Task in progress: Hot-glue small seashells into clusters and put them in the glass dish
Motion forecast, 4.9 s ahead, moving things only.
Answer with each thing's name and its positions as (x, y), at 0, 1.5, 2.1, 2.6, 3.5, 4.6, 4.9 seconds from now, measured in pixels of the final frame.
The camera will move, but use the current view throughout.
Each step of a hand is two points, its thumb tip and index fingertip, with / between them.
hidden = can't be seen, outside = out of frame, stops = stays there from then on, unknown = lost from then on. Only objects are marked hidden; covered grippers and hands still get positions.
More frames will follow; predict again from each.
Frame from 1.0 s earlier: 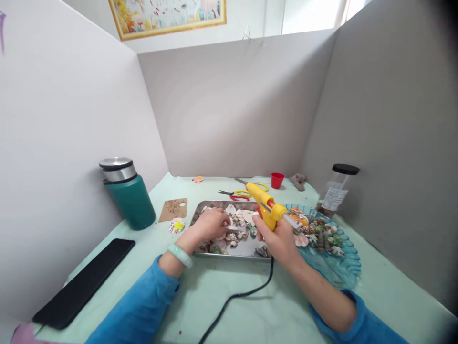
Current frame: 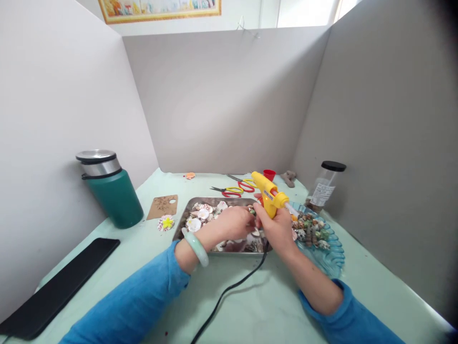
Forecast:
yellow hot glue gun: (270, 193) (274, 191) (273, 191) (255, 200) (251, 201) (251, 203) (255, 200)
left hand: (251, 231)/(252, 228) (255, 245)/(256, 247) (241, 223)/(240, 223) (216, 221)/(215, 217) (209, 226)/(211, 228) (217, 237)/(224, 227) (235, 228)/(242, 221)
right hand: (256, 203)/(256, 197) (261, 201)/(259, 194) (259, 203)/(259, 196) (247, 212)/(245, 206) (246, 214)/(245, 211) (246, 213)/(244, 210) (248, 212)/(246, 207)

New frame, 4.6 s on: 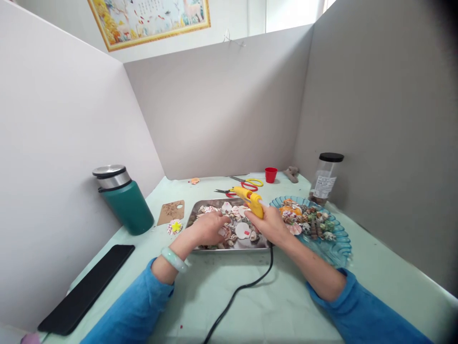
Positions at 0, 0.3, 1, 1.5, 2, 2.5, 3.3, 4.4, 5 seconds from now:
left hand: (223, 236)/(229, 226) (239, 226)/(245, 219) (211, 230)/(217, 232) (201, 235)/(208, 229) (196, 237)/(202, 236) (221, 216)/(221, 212) (222, 214)/(222, 216) (215, 216)/(218, 213) (213, 208)/(215, 208)

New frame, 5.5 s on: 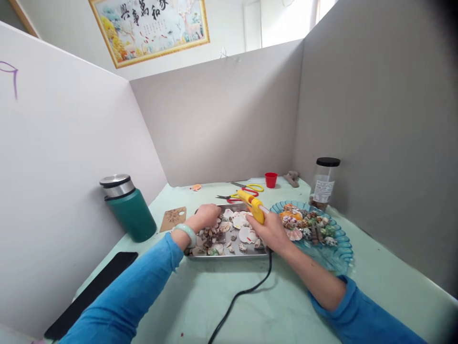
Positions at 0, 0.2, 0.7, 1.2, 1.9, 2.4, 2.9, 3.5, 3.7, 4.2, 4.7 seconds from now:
flat white scallop shell: hidden hidden hidden hidden hidden (236, 217) (244, 213) stops
left hand: (214, 221)/(219, 218) (210, 216)/(215, 213) (230, 228)/(229, 227) (219, 221)/(223, 221) (220, 227)/(223, 222) (236, 219)/(235, 217) (245, 216)/(244, 215) (247, 215)/(246, 211) (242, 213)/(243, 209) (240, 215)/(242, 210) (245, 214)/(245, 219)

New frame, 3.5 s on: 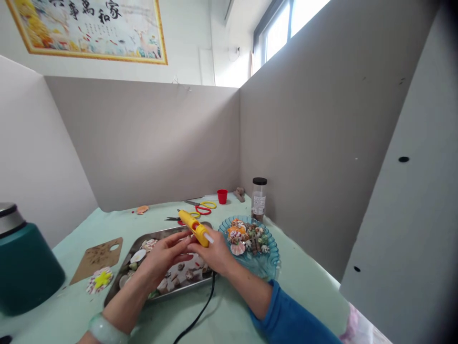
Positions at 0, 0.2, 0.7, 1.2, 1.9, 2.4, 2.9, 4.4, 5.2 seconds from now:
flat white scallop shell: (190, 237) (188, 237) (187, 239) (190, 238) (172, 236) (167, 233) stops
left hand: (192, 239)/(193, 233) (187, 237)/(190, 232) (185, 239)/(189, 233) (190, 238)/(191, 243) (176, 232)/(173, 234) (172, 229)/(171, 232) (170, 228)/(169, 231) stops
right hand: (190, 246)/(192, 239) (191, 241)/(193, 235) (191, 238)/(195, 232) (193, 237)/(196, 232) (187, 246)/(188, 241) stops

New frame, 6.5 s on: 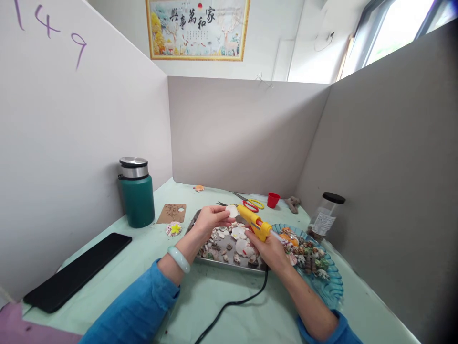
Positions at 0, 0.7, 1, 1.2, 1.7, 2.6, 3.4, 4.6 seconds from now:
right hand: (247, 230)/(246, 227) (244, 234)/(244, 232) (246, 233)/(245, 230) (246, 232)/(245, 229) (245, 233)/(244, 231) (244, 235)/(246, 240) (245, 234)/(245, 234) (246, 234)/(245, 234)

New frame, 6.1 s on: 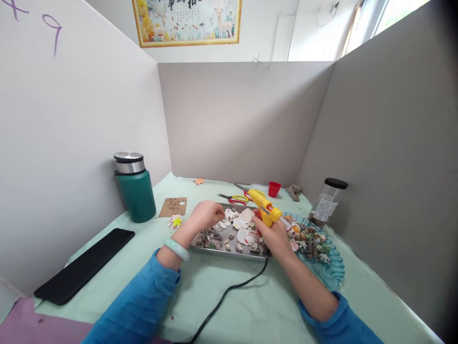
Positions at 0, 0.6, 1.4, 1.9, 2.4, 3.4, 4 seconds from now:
tiny seashell: hidden hidden (235, 206) (238, 209) (242, 213) (243, 215) (246, 218)
left hand: (223, 217)/(224, 219) (220, 224)/(222, 226) (239, 210)/(234, 211) (236, 214)/(238, 215) (238, 216)/(240, 216) (246, 218)/(243, 215) (250, 221)/(248, 218)

